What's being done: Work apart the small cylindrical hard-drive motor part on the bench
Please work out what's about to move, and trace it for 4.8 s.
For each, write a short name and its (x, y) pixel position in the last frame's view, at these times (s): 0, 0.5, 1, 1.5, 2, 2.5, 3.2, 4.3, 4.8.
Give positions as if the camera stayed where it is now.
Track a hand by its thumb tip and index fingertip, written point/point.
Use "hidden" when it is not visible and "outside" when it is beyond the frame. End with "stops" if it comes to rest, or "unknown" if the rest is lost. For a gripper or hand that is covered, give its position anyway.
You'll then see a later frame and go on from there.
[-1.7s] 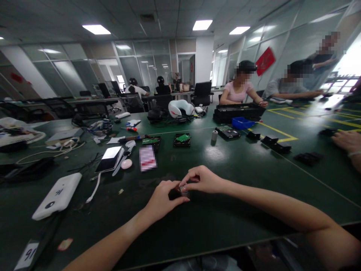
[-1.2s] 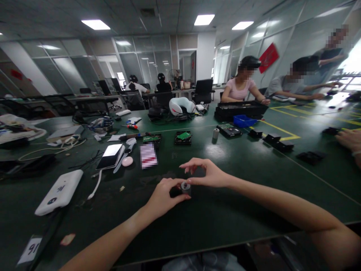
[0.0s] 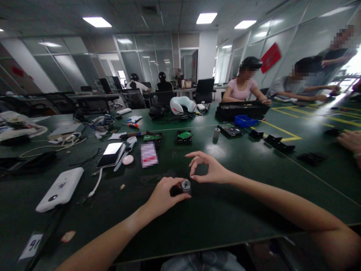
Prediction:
small silver cylindrical motor: (186, 187) (186, 188) (186, 187) (186, 188) (187, 182) stops
left hand: (189, 197)/(187, 183) (190, 197)/(187, 183) (190, 197)/(188, 183) (190, 197)/(188, 183) (188, 188)/(188, 175) stops
right hand: (193, 180)/(186, 156) (191, 187)/(183, 165) (190, 187)/(184, 162) (198, 179)/(191, 157) (202, 182)/(192, 167) (194, 175)/(187, 158) (190, 177)/(184, 167) (205, 179)/(198, 169) (193, 172)/(191, 168)

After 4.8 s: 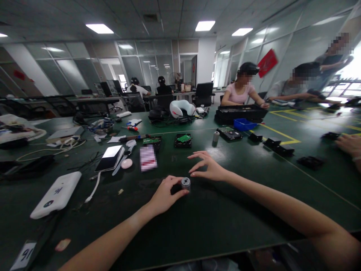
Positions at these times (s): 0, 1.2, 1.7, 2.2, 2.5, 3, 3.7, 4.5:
right hand: (193, 176)/(190, 173) (187, 182)/(185, 179) (203, 184)/(200, 181) (207, 185)/(201, 180) (204, 188)/(201, 183) (188, 182)/(186, 177) (188, 185)/(185, 178) (205, 188)/(200, 181)

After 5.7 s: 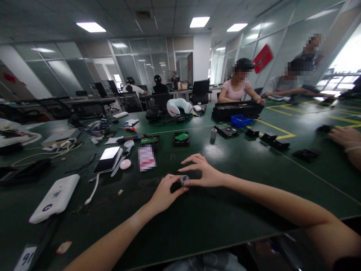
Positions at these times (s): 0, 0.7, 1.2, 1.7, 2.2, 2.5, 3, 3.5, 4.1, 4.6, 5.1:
right hand: (187, 185)/(180, 172) (186, 179)/(183, 176) (194, 174)/(192, 173) (194, 176)/(193, 174) (185, 177)/(183, 175) (184, 176)/(182, 175) (196, 153)/(185, 167) (197, 153)/(197, 175) (183, 175)/(182, 177) (196, 184)/(194, 182) (194, 185)/(197, 182)

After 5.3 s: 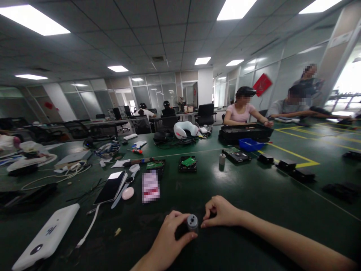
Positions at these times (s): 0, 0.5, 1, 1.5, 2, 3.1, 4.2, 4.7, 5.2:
small silver cylindrical motor: (192, 224) (193, 226) (194, 225) (194, 226) (193, 227) (194, 228) (194, 233) (197, 240) (198, 245)
left hand: (196, 235)/(195, 221) (196, 235)/(195, 220) (195, 236)/(195, 220) (196, 236)/(195, 220) (196, 236)/(195, 221) (197, 242)/(195, 225) (197, 246)/(195, 229) (200, 253)/(196, 236) (201, 256)/(197, 240)
right hand: (204, 230)/(208, 224) (205, 229)/(207, 223) (204, 228)/(206, 222) (204, 230)/(206, 223) (205, 231)/(206, 223) (205, 233)/(206, 225) (201, 222)/(199, 216) (195, 235)/(191, 225) (196, 237)/(192, 228)

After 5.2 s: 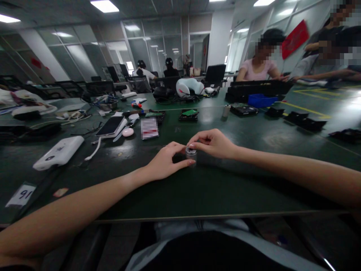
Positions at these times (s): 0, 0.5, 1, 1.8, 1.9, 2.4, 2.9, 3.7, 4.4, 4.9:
right hand: (190, 146)/(188, 145) (189, 148)/(188, 148) (198, 136)/(195, 138) (200, 137)/(197, 137) (195, 141)/(192, 140) (193, 150)/(187, 149) (202, 141)/(188, 139) (214, 148)/(207, 147) (203, 145)/(199, 145) (193, 149)/(189, 149)

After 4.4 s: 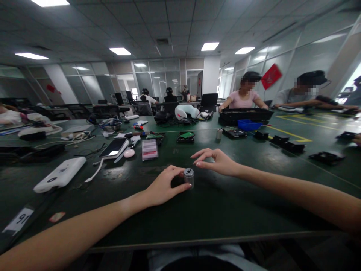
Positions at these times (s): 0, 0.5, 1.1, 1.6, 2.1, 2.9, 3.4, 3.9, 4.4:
right hand: (197, 167)/(194, 167) (189, 171)/(186, 171) (194, 165)/(189, 167) (197, 162)/(192, 160) (207, 183)/(204, 180) (191, 170)/(187, 170) (189, 173)/(186, 170) (208, 181)/(205, 180) (195, 164)/(192, 162)

